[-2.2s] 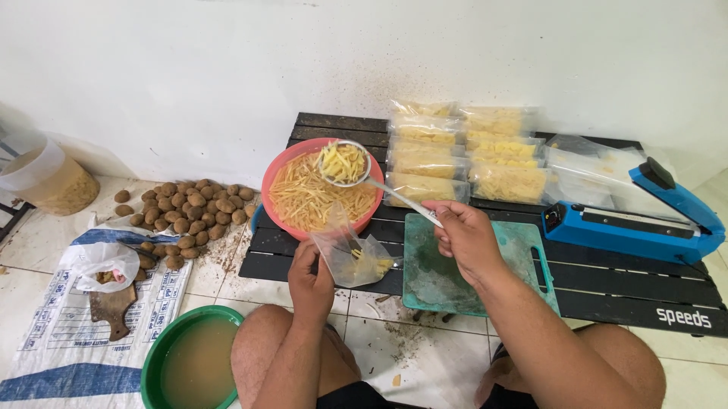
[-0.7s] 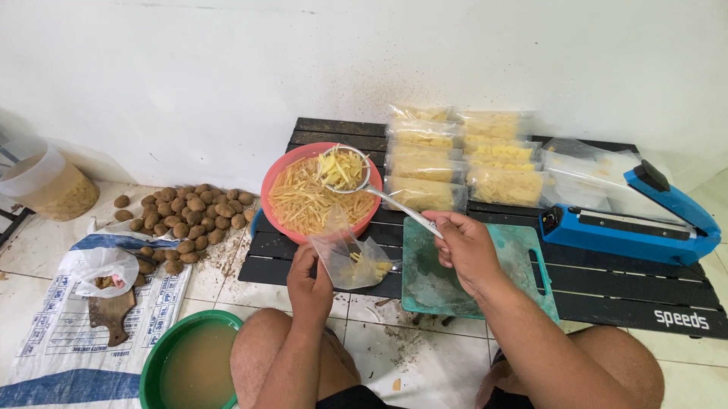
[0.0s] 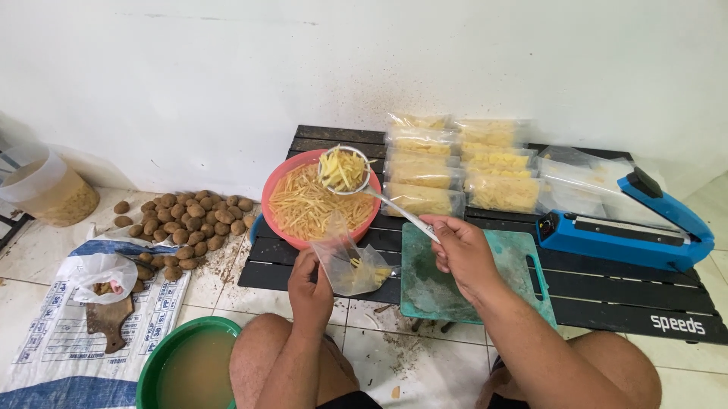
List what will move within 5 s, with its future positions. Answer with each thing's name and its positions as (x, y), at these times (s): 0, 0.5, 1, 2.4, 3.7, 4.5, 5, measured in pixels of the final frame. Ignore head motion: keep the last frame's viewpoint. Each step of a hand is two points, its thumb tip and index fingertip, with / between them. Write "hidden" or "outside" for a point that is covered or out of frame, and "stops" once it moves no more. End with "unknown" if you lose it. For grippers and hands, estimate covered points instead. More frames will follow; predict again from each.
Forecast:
metal strainer ladle with potato strips: (347, 174) (348, 163) (343, 180) (355, 195) (360, 196) stops
left hand: (322, 257)/(337, 262) (330, 264)/(331, 252) (331, 262)/(332, 250) (335, 261)/(336, 252) stops
right hand: (438, 224)/(421, 217) (442, 219)/(424, 212) (429, 230)/(414, 233) (436, 253)/(420, 243) stops

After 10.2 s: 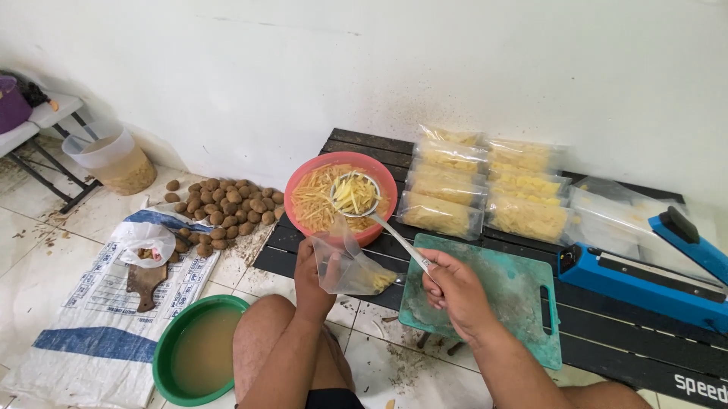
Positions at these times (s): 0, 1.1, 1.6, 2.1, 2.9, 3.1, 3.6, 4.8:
metal strainer ladle with potato strips: (358, 199) (374, 209) (364, 207) (368, 199) (347, 189) (350, 190) stops
open clear plastic bag with a few potato strips: (350, 266) (349, 275) (353, 275) (357, 273) (358, 253) (352, 246) (356, 252) (361, 255)
left hand: (338, 259)/(343, 252) (336, 265)/(341, 263) (348, 265)/(346, 258) (344, 260)/(345, 265) (327, 252)/(340, 253) (316, 246)/(333, 249) (327, 249)/(339, 257) (331, 252)/(339, 255)
right hand: (431, 269)/(414, 253) (442, 256)/(432, 240) (434, 253)/(421, 238) (433, 247)/(425, 232) (429, 237)/(417, 223) (429, 238)/(419, 225) stops

